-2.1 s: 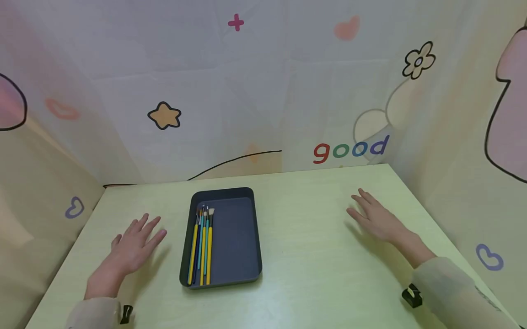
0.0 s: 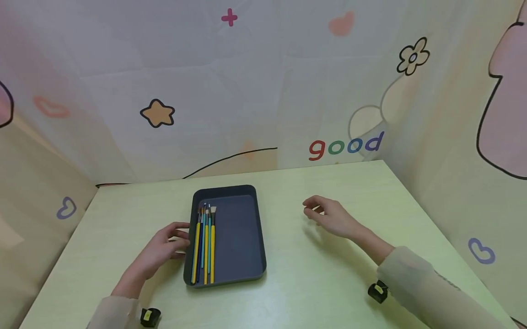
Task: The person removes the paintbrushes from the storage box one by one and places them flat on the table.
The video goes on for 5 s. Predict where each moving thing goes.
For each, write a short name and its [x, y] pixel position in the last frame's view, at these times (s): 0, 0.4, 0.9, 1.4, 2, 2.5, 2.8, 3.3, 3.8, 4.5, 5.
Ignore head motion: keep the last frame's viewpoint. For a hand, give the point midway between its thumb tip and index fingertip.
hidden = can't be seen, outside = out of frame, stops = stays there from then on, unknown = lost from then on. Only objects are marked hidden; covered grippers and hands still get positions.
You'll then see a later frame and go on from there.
dark gray storage tray: [225, 235] [231, 234] [233, 234] [239, 233] stops
thick yellow paintbrush with white bristles: [212, 244] [212, 244] [212, 244] [212, 244] [212, 244] [225, 241] [221, 240] [217, 239] [217, 238] [230, 233] [234, 233]
left hand: [198, 227] [204, 227] [206, 227] [211, 226] stops
right hand: [304, 205] [294, 204] [280, 204] [258, 215] [240, 225] [229, 224] [225, 224] [219, 228] [217, 228] [225, 224] [231, 221]

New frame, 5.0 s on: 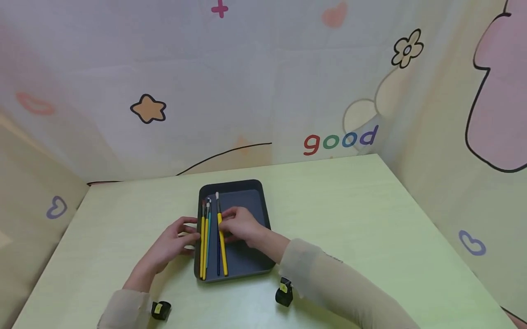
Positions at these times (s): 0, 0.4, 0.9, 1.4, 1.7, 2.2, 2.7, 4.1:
thick yellow paintbrush with white bristles: [221, 234] [227, 231] [234, 230] [239, 229] [243, 228] [254, 224] [267, 220] [274, 228]
right hand: [225, 218] [230, 215] [237, 213] [240, 214] [245, 212] [254, 208] [266, 200] [273, 214]

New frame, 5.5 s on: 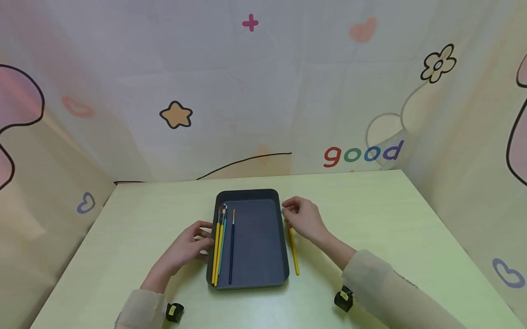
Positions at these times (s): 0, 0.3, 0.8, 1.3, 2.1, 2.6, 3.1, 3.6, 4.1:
thin dark blue paintbrush: [232, 246] [232, 246] [232, 246] [232, 246] [226, 246] [224, 246] [219, 246] [219, 245] [223, 243]
right hand: [284, 206] [275, 208] [256, 222] [244, 227] [235, 228] [232, 229] [225, 234] stops

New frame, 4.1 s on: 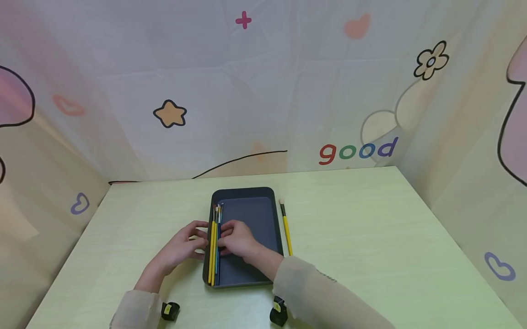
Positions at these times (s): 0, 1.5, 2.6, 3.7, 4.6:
thin dark blue paintbrush: [219, 242] [254, 234] [292, 230] [303, 232] [307, 235]
right hand: [224, 232] [256, 218] [291, 215] [301, 219] [302, 221]

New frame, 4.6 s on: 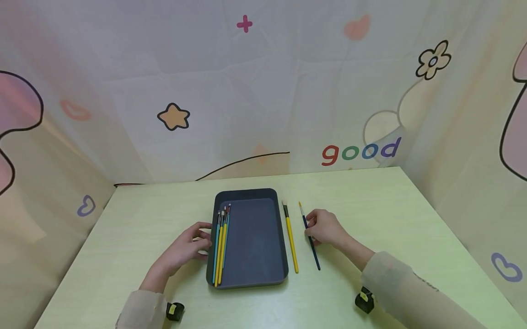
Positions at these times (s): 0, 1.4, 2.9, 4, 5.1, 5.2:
right hand: [305, 222] [296, 211] [249, 224] [231, 231] [224, 234] [224, 234]

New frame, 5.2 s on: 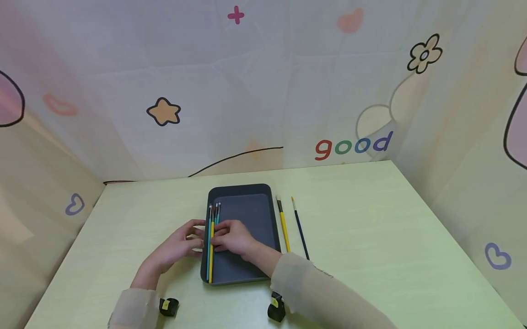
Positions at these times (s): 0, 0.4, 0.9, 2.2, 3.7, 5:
yellow paintbrush with brown bristles: [212, 243] [213, 243] [218, 243] [238, 236] [290, 231] [315, 229]
right hand: [218, 231] [218, 231] [222, 229] [240, 222] [288, 217] [311, 217]

